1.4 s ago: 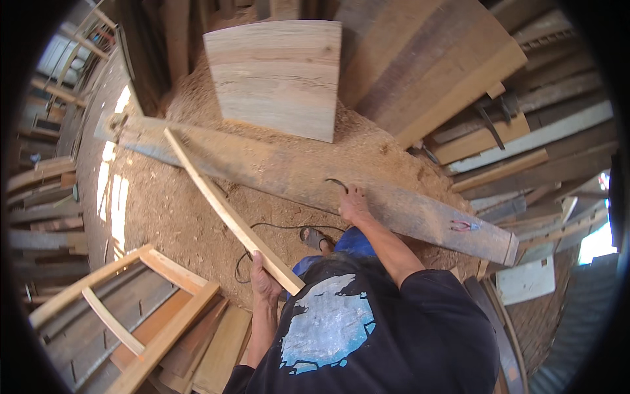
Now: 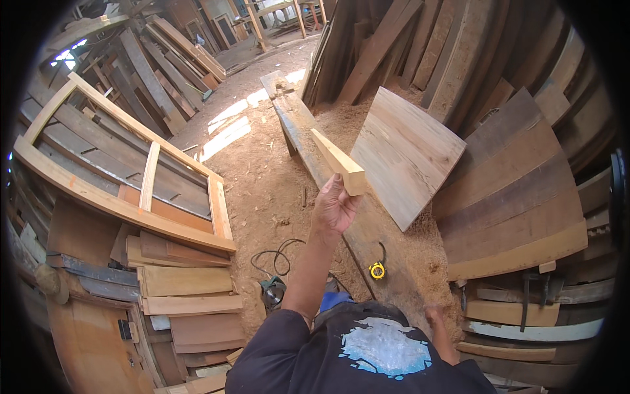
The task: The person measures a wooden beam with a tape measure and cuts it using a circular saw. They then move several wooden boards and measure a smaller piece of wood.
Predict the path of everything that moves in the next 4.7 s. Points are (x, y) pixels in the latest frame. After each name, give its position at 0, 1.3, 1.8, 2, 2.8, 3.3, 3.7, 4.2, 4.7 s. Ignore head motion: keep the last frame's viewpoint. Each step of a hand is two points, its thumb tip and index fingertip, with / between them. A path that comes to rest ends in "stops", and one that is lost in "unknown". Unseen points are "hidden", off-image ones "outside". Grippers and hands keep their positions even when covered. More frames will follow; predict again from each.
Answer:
long pale wooden beam: (337, 158) (326, 175) (324, 182) (313, 166) (305, 132) (303, 141) stops
left hand: (336, 176)/(348, 169) (323, 197)/(345, 193) (350, 249)/(346, 240) (342, 228)/(335, 218) (330, 173)/(317, 170) (315, 296)/(311, 296) (334, 357)/(333, 358) (322, 355)/(320, 354) (270, 285)/(272, 286)
right hand: (426, 308)/(427, 308) (426, 313)/(426, 317) (428, 313)/(429, 316) (421, 305)/(424, 307) (396, 306)/(407, 303) (393, 291)/(401, 291) (398, 295)/(412, 295) (400, 300)/(411, 299) (396, 317)/(416, 299)

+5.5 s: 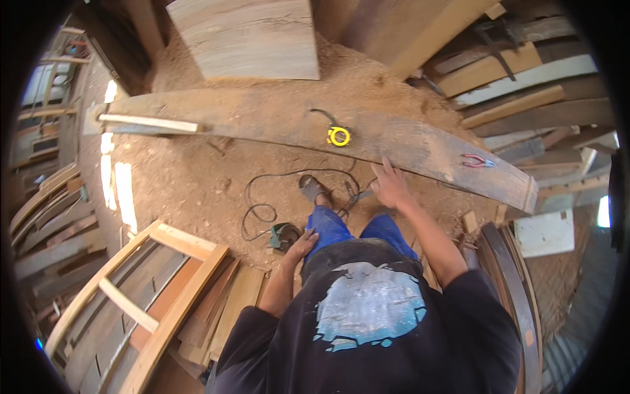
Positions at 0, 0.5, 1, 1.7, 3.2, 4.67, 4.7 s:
teal circular saw: (285, 236) (285, 236) (285, 236) (285, 236) (295, 236) (259, 276) (259, 277)
wooden saw guide with metal rod: (285, 255) (285, 255) (285, 255) (285, 255) (289, 256) (285, 283) (284, 284)
left hand: (319, 234)/(314, 229) (323, 247)/(318, 242) (309, 255)/(317, 254) (366, 215)/(371, 207) (320, 231)/(328, 237) (287, 259)/(292, 252) (285, 260)/(291, 252)
right hand: (375, 186)/(376, 164) (384, 204)/(388, 197) (296, 189)/(296, 182) (262, 193)/(262, 187) (288, 233)/(284, 231) (260, 276)/(262, 275) (261, 277)/(262, 276)

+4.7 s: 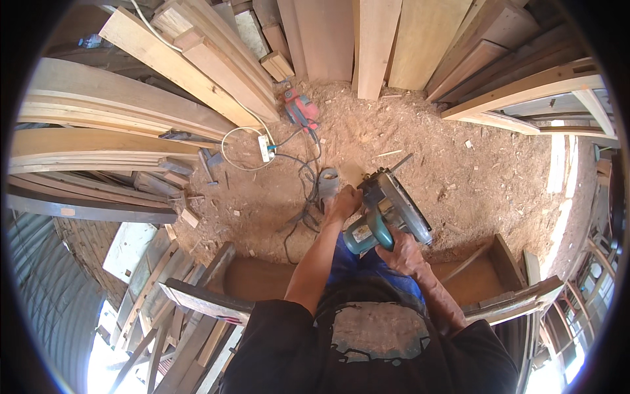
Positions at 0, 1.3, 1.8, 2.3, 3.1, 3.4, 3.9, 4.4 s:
teal circular saw: (388, 215) (386, 226) (401, 217) (405, 216) (435, 216) (459, 220) (457, 231) (447, 211)
wooden saw guide with metal rod: (351, 182) (355, 189) (380, 171) (378, 180) (368, 197) (320, 190) (396, 132) (431, 67)
left hand: (358, 191)/(353, 197) (360, 208)/(357, 202) (351, 187)/(351, 192) (370, 191)/(377, 188) (371, 221)/(375, 216) (329, 219)/(331, 214) (390, 130)/(390, 130) (437, 53)/(433, 51)
right hand: (381, 247)/(382, 228) (376, 253)/(381, 230) (396, 245)/(397, 230) (411, 240)/(411, 228) (439, 235)/(443, 217) (461, 232)/(466, 220) (462, 237)/(463, 229) (451, 215)/(453, 206)

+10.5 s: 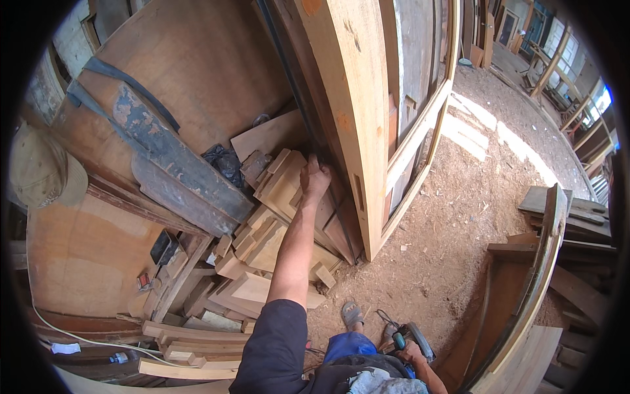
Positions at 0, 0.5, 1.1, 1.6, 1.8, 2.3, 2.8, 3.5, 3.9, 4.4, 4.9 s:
teal circular saw: (408, 341) (407, 340) (416, 327) (429, 322) (429, 329) (443, 332) (442, 336) stops
long thin black strip: (312, 138) (306, 140) (286, 111) (283, 105) (268, 126) (280, 118) (259, 123) (249, 132) (261, 127) (271, 120) (277, 119)
left hand: (322, 166)/(317, 161) (317, 172)/(315, 166) (306, 170)/(304, 155) (317, 208)/(316, 192) (310, 222)/(306, 204) (331, 219)/(323, 187) (326, 230)/(321, 197) (314, 223)/(304, 215) (314, 222)/(312, 205) (316, 214)/(318, 193) (320, 212)/(322, 192)
right hand: (397, 352)/(400, 350) (396, 352)/(401, 348) (399, 336)/(405, 334) (412, 328)/(415, 324) (413, 338)/(417, 333) (427, 338)/(431, 333) (428, 340)/(432, 335) (426, 342)/(430, 337) stops

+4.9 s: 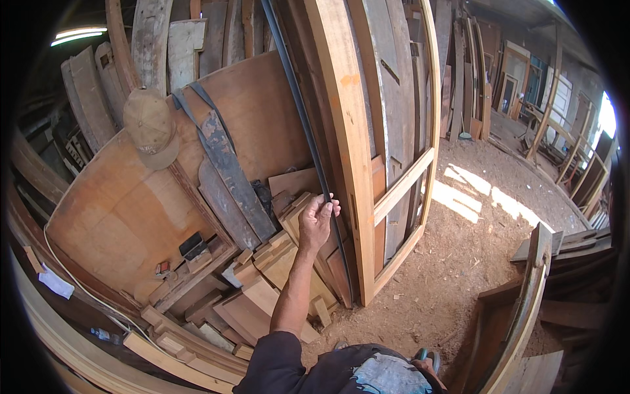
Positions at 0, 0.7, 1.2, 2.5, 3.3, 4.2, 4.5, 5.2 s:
teal circular saw: (426, 359) (426, 359) (426, 358) (426, 357) hidden (422, 364) (422, 359) (384, 346)
long thin black strip: (314, 153) (313, 153) (311, 152) (315, 149) (316, 118) hidden hidden hidden
left hand: (329, 203)/(331, 195) (328, 204)/(330, 195) (326, 203)/(328, 195) (329, 198)/(332, 191) (328, 168)/(329, 164) (333, 185)/(329, 179) (329, 292)/(328, 291) (361, 364)/(368, 361)
right hand: (413, 362)/(418, 360) (416, 362)/(419, 362) (416, 362)/(419, 361) (414, 361)/(418, 360) (412, 348)/(416, 346) (410, 362)/(413, 362) (409, 359)/(412, 359) (383, 369)/(380, 359)

